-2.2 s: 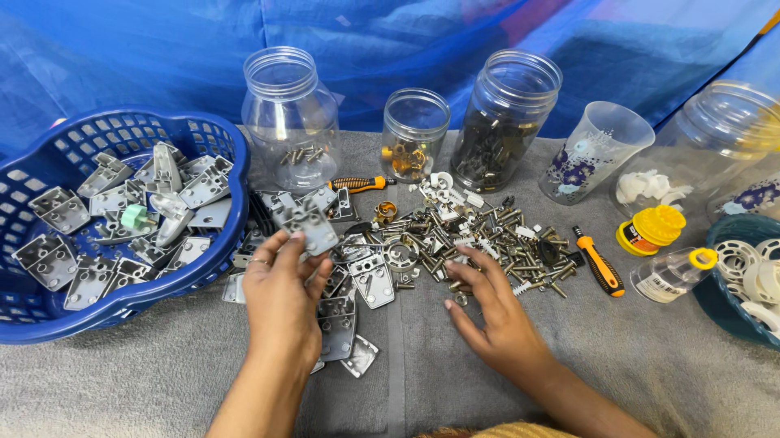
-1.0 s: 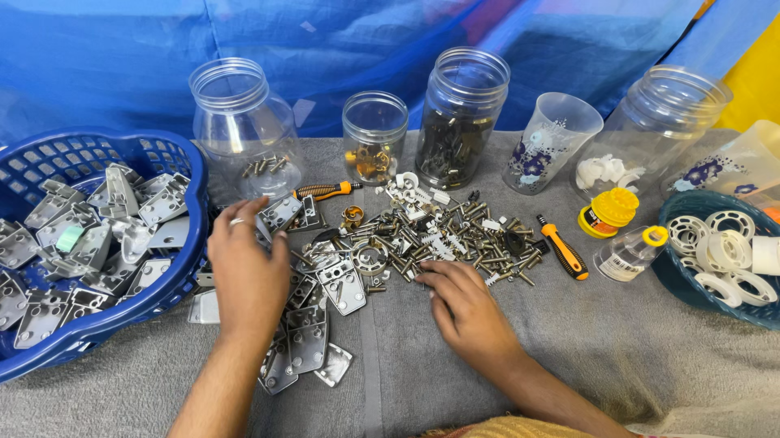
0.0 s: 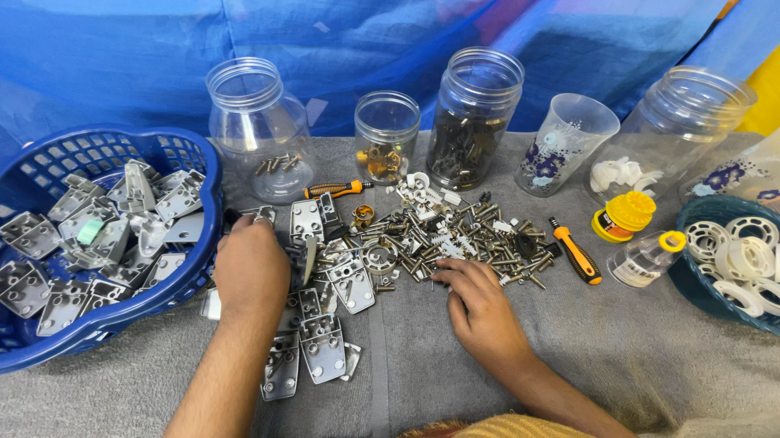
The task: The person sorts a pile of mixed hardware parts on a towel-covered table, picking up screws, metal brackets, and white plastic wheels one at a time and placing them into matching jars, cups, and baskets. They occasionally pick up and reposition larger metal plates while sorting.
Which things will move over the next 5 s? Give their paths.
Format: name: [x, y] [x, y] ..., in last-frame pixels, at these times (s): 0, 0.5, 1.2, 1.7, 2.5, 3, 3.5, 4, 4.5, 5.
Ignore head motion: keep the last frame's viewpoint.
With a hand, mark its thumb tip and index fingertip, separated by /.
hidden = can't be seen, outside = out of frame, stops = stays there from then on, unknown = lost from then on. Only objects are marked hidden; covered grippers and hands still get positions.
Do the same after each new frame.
long black bar: [232, 219] [381, 229] [609, 220] [707, 192] [711, 112] [566, 57] hidden hidden hidden hidden
left hand: [262, 243]/[266, 231] [363, 234]/[379, 209] [497, 262]/[498, 238] [507, 281]/[506, 268] [506, 270]/[506, 261] [523, 307]/[524, 285] [509, 291]/[512, 283] [465, 289]/[474, 274] [411, 281]/[418, 268] [438, 264]/[441, 252]
right hand: [454, 295]/[437, 278] [459, 283]/[475, 243] [616, 226]/[623, 210] [704, 196]/[711, 174] [706, 104]/[717, 89] [565, 47]/[567, 19] [543, 244]/[530, 223] [538, 300]/[525, 286] [560, 277]/[553, 274] [578, 271]/[568, 255]

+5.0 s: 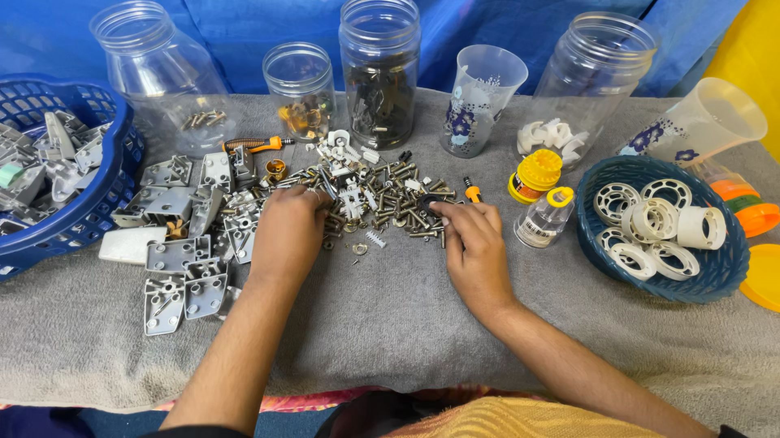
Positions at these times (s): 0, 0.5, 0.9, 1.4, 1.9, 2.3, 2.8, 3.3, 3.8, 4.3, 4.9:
grey metal bracket with studs: [217, 172] [217, 172] [217, 172] [217, 172] [217, 172] [217, 172] [217, 172] [217, 172] [217, 172] [217, 172] [218, 156]
small brass fitting: hidden [300, 161] [283, 41] hidden hidden hidden hidden hidden hidden hidden hidden
tapered silver bracket: [205, 209] [205, 209] [205, 209] [205, 209] [205, 209] [205, 209] [212, 194] [206, 199] [70, 128] [57, 176] [57, 176]
left hand: [322, 212]/[327, 201] [301, 159]/[304, 158] [280, 43]/[275, 36] [296, 155]/[292, 150] [321, 191]/[326, 175] [272, 184]/[281, 173] [219, 200]/[214, 180] [217, 212]/[213, 187] [55, 129]/[29, 81] [168, 181]/[151, 155] [230, 157]/[210, 137]
right hand: [444, 222]/[435, 206] [445, 222]/[438, 208] [444, 221]/[439, 208] [432, 225]/[433, 201] [429, 226]/[419, 209] stops

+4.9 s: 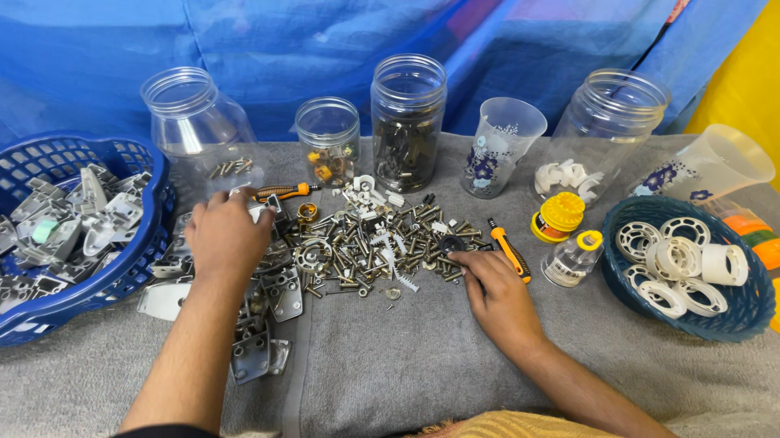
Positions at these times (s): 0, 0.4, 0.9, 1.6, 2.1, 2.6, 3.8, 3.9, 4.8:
grey metal bracket with studs: [260, 213] hidden hidden hidden [260, 240] stops
copper ring fitting: [307, 213] [307, 213] [303, 214] [325, 91] hidden hidden hidden hidden hidden
orange screwdriver with ribbed black grip: [284, 191] [297, 190] [295, 204] stops
small white ribbed wall plug: hidden hidden hidden hidden hidden hidden hidden [377, 247] [311, 258]
left hand: [269, 212]/[248, 194] [298, 199]/[295, 175] [287, 216]/[299, 192] [329, 100]/[301, 77] [352, 193]/[340, 172] [413, 265]/[407, 245] [383, 255]/[382, 242] [384, 254]/[381, 246] [300, 247]/[311, 244]
right hand: [465, 272]/[456, 256] [466, 272]/[456, 256] [467, 273]/[457, 257] [470, 277]/[458, 260] [473, 279]/[461, 261] [462, 289]/[450, 266] [477, 278]/[474, 263] stops

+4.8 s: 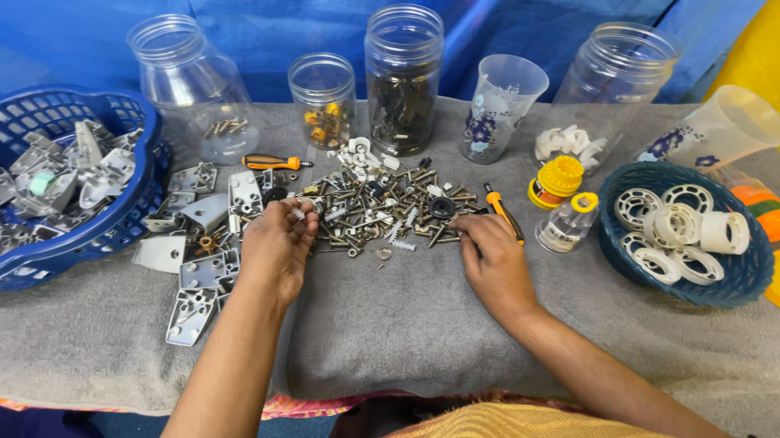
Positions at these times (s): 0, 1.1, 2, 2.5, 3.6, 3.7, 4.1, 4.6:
small white ribbed wall plug: [297, 214] [325, 210] [391, 212] [549, 99] hidden hidden hidden hidden
small white plastic piece: hidden hidden [411, 216] [556, 143] [661, 38] [660, 45] hidden hidden
left hand: [286, 203]/[298, 201] [343, 209]/[334, 206] [399, 212]/[392, 205] [562, 73]/[545, 98] [538, 94]/[546, 83] [518, 107]/[528, 96] [483, 152]/[492, 143] [365, 165]/[357, 141]
right hand: [462, 234]/[457, 225] [450, 234]/[450, 222] [411, 227]/[413, 208] [552, 147]/[553, 136] [667, 29]/outside [664, 39]/[667, 16] [556, 148]/[551, 136] [457, 232]/[460, 201]

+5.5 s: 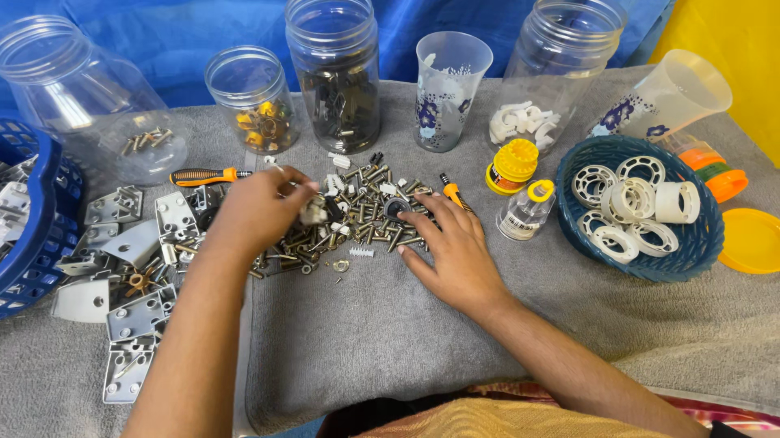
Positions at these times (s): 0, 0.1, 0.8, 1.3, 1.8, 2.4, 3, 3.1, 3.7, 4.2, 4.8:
curved white plastic clips: [296, 192] [276, 185] [282, 206] [263, 220] [516, 31] hidden hidden hidden hidden hidden hidden
black round disc: [396, 209] [396, 209] [396, 209] [396, 209] [396, 209] [396, 209] [396, 209] [396, 209] [396, 209] [395, 209] [488, 91]
left hand: [309, 191]/[303, 187] [291, 184]/[289, 180] [290, 210]/[286, 203] [264, 205]/[275, 190] [517, 49]/[529, 33] [487, 102]/[499, 74] [348, 204]/[343, 188] [346, 204]/[344, 194] [343, 205]/[350, 192] [398, 221]/[393, 199] [512, 88]/[503, 78]
right hand: [404, 252]/[405, 215] [404, 252]/[405, 215] [404, 250]/[405, 214] [408, 251]/[409, 215] [419, 256]/[422, 221] [426, 247]/[428, 218] [428, 241]/[428, 219] [429, 241]/[430, 222] [443, 236]/[438, 229] [493, 214]/[490, 206] [678, 107]/[681, 98]

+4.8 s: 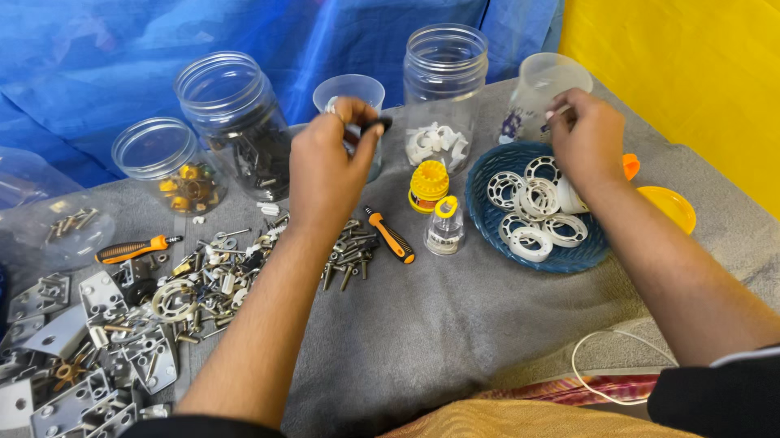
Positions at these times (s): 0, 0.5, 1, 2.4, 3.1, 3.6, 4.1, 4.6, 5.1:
black round disc: [378, 124] [419, 41] [422, 153] stops
black round disc: [141, 291] [141, 291] [141, 291] [129, 295] [142, 292] [234, 251] [312, 194] [316, 169] [341, 86]
left hand: [378, 126]/[369, 119] [421, 32]/[420, 14] [385, 106]/[387, 96] [133, 312]/[114, 286] [126, 301]/[117, 298] [221, 257]/[217, 246] [302, 199]/[298, 185] [302, 170]/[300, 161] [333, 93]/[325, 83]
right hand: [549, 111]/[550, 103] [530, 116]/[532, 107] [526, 115]/[535, 89] [314, 303]/[311, 285] [320, 287]/[324, 279] [326, 280]/[326, 268] [509, 128]/[526, 106] [503, 119]/[508, 114] [494, 120]/[503, 108]

